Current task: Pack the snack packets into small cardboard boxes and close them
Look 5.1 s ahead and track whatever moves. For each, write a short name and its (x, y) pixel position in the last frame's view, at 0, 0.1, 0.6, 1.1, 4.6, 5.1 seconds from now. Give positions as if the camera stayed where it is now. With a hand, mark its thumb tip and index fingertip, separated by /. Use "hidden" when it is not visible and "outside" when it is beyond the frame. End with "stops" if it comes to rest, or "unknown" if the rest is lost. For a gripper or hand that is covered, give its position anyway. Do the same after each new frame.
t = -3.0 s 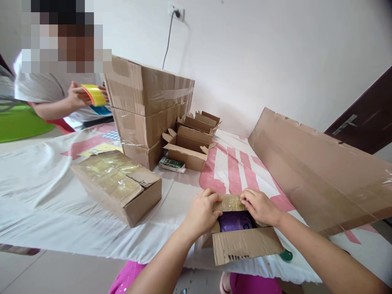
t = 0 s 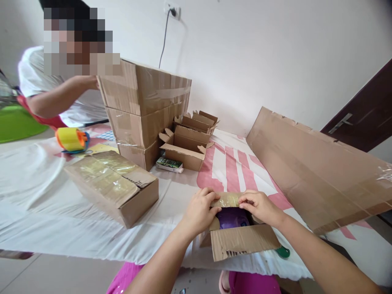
left hand: (218, 208)/(220, 200) (218, 208)/(220, 200) (217, 209)/(220, 200) (216, 209)/(219, 200) (223, 237)/(225, 234) (229, 239)/(226, 221)
right hand: (241, 204)/(238, 206) (238, 207)/(236, 209) (238, 201)/(235, 206) (256, 197)/(252, 194) unknown

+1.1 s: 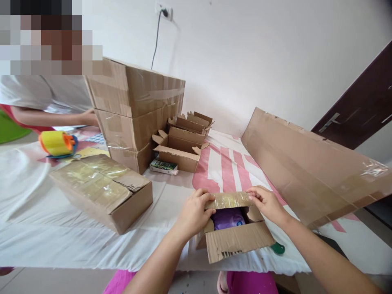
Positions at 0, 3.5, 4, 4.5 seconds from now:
purple soft packet: (228, 219) (228, 219) (224, 216) (218, 213)
left hand: (212, 210)/(215, 201) (219, 237)/(221, 235) (225, 239)/(222, 222) (215, 239)/(217, 204)

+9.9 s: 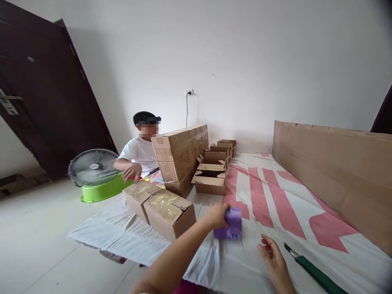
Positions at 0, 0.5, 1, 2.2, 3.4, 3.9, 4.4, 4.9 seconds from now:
purple soft packet: (229, 224) (208, 197) stops
small cardboard box with yellowish tape: (170, 215) (170, 215) (173, 216) (257, 241) (254, 239) (251, 235) (258, 241) (259, 240)
green utility knife: (314, 271) (314, 271) (314, 271) (312, 269) (282, 233) (320, 238) hidden hidden
left hand: (227, 224)/(230, 205) (230, 251)/(231, 235) (153, 203)/(152, 198) (241, 253)/(240, 238) (238, 249)/(240, 236) (223, 248)/(221, 234) (222, 235)/(225, 229) (222, 232)/(227, 231)
right hand: (260, 244)/(262, 236) (258, 246)/(258, 243) (257, 248)/(255, 248) (306, 267)/(304, 256) (291, 234)/(285, 235) (317, 235)/(315, 229) (312, 266)/(313, 264) (315, 267)/(315, 263)

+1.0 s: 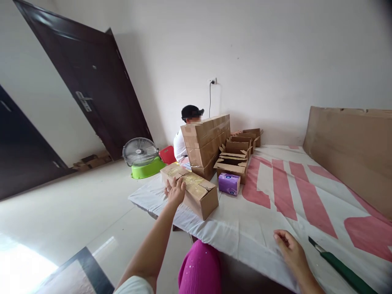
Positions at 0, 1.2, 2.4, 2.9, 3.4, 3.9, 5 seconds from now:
small cardboard box with yellowish tape: (198, 194) (277, 227) (274, 224) (271, 219) (278, 227) stops
green utility knife: (340, 267) (338, 266) (302, 222) (350, 235) hidden hidden hidden
left hand: (183, 182)/(182, 178) (260, 233)/(260, 221) (257, 230)/(260, 219) (243, 226)/(241, 214) (241, 217)/(245, 212) (242, 214)/(247, 214) (242, 213)/(247, 212)
right hand: (276, 234)/(274, 234) (331, 262)/(331, 253) (317, 226)/(309, 226) (351, 233)/(350, 228) (340, 264)/(341, 263) (343, 266)/(345, 263) (343, 264)/(347, 263)

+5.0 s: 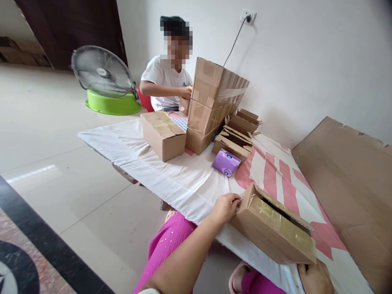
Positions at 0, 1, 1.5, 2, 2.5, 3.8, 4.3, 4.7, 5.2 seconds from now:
left hand: (237, 201)/(242, 200) (237, 202)/(243, 203) (239, 200)/(241, 201) (237, 202)/(241, 203) (237, 216)/(241, 219) (268, 268)/(271, 276) (267, 266)/(270, 274) stops
right hand: (301, 257)/(300, 254) (301, 257)/(299, 258) (301, 256)/(300, 258) (301, 256)/(299, 256) (314, 281)/(307, 271) unknown

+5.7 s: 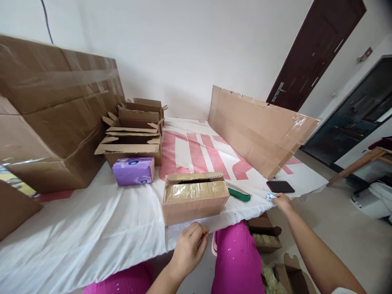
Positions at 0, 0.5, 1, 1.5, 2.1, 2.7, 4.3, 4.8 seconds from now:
left hand: (205, 232)/(208, 236) (206, 232)/(209, 236) (207, 233)/(210, 236) (208, 233)/(210, 237) (209, 235)/(211, 238) (209, 235)/(212, 236) outside (152, 178)/(154, 181)

